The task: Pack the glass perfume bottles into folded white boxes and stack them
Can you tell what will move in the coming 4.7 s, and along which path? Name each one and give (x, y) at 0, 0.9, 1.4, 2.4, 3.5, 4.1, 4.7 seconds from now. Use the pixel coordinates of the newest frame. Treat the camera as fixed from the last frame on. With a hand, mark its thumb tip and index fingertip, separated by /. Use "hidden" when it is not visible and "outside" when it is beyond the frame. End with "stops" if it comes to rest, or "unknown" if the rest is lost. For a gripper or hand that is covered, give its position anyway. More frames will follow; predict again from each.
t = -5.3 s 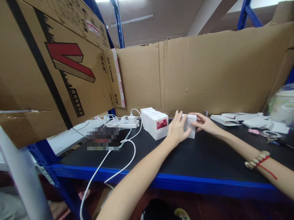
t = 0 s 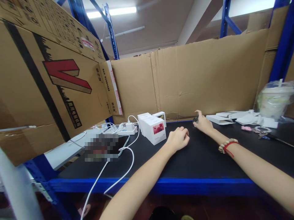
round glass perfume bottle: (197, 120) (183, 128) (180, 127) (180, 123) stops
white perfume box with green floral picture: hidden hidden (232, 114) (232, 114) (232, 114) (230, 114) (234, 101)
plain white folded cardboard insert: (219, 120) (219, 120) (219, 120) (216, 118) (209, 121) stops
left hand: (185, 135)/(187, 137) (180, 132)/(177, 127) (178, 131)/(174, 124) (185, 141)/(185, 141) (188, 142)/(188, 142) stops
right hand: (194, 122)/(194, 114) (181, 115)/(176, 120) (174, 119)/(174, 126) (212, 122)/(213, 118) (217, 117)/(217, 115) (218, 118)/(217, 116) (213, 113)/(208, 112)

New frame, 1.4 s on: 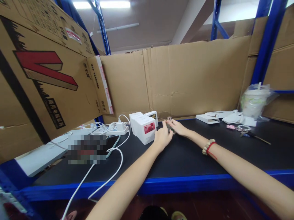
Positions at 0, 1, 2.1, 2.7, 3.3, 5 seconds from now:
white perfume box with green floral picture: (218, 114) (218, 114) (218, 114) (217, 114) (221, 102) (190, 113)
plain white folded cardboard insert: (207, 119) (205, 118) (198, 120) stops
left hand: (169, 130)/(166, 124) (176, 140)/(176, 140) (178, 141)/(178, 141) (178, 141)/(178, 141) (179, 141)/(178, 141) (178, 128)/(171, 124)
right hand: (166, 119)/(166, 126) (201, 121)/(202, 117) (206, 117)/(206, 115) (207, 118)/(206, 115) (202, 112)/(198, 112) (200, 105)/(197, 111)

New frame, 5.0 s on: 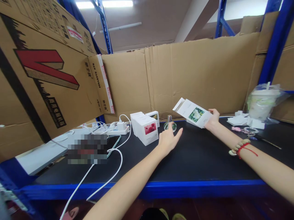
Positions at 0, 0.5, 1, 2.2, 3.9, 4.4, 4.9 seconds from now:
white perfume box with green floral picture: (193, 114) (173, 124) (179, 136) (181, 138) (179, 139) (182, 143) (182, 143)
left hand: (180, 129)/(173, 125) (164, 119)/(166, 120) (168, 124)/(165, 120) (171, 124)/(170, 120) (170, 125)/(173, 123) (176, 128)/(176, 128) (178, 128)/(177, 127)
right hand: (204, 106)/(200, 112) (181, 120)/(182, 123) (178, 119)/(180, 119) (180, 119)/(175, 119) (181, 119)/(176, 120) (180, 126)/(179, 125) (178, 126)/(175, 126)

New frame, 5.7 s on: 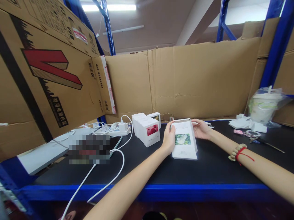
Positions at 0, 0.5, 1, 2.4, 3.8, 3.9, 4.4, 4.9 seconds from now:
white perfume box with green floral picture: (184, 139) (183, 138) (179, 136) (183, 141) (182, 141) (182, 141) (182, 144) (182, 146)
left hand: (175, 125)/(176, 122) (174, 124)/(174, 120) (173, 123)/(169, 115) (173, 124)/(171, 122) (172, 125)/(175, 126) (172, 125)/(175, 126) (176, 124)/(176, 125) (179, 128)/(179, 128)
right hand: (187, 123)/(188, 125) (186, 121)/(184, 124) (184, 120)/(178, 119) (182, 121)/(181, 123) (182, 119)/(180, 120) (183, 119)/(179, 121) (182, 122)/(180, 124) (181, 126)/(176, 125)

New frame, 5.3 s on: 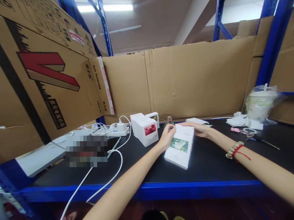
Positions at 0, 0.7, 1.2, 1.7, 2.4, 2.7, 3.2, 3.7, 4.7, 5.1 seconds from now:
white perfume box with green floral picture: (180, 145) (180, 146) (180, 146) (180, 146) (189, 126) (189, 126) (174, 130) (174, 129) stops
plain white folded cardboard insert: (198, 122) (198, 122) (198, 122) (198, 122) (198, 122) (198, 122) (198, 122) (194, 123) stops
right hand: (179, 126)/(175, 126) (178, 127)/(177, 128) (178, 129)/(176, 129) (178, 132)/(175, 131) (182, 122)/(177, 119) (181, 125)/(177, 125) (182, 123)/(179, 120) (192, 126)/(192, 120) (194, 129)/(193, 124) unknown

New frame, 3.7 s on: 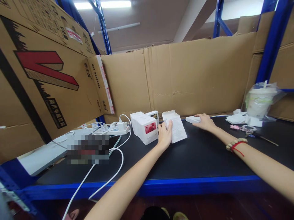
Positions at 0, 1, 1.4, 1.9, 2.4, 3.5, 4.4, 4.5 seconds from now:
white perfume box with green floral picture: (175, 126) (175, 125) (175, 125) (171, 121) (166, 119) (159, 120) stops
plain white folded cardboard insert: (194, 120) (192, 121) (193, 121) (194, 121) (194, 118) (192, 113) (183, 120) (183, 120)
left hand: (169, 121)/(171, 127) (178, 130)/(171, 128) (177, 130)/(173, 127) (172, 124)/(167, 118) (168, 127)/(164, 112) (177, 128)/(175, 123) (178, 123)/(171, 112) (176, 122)/(170, 113)

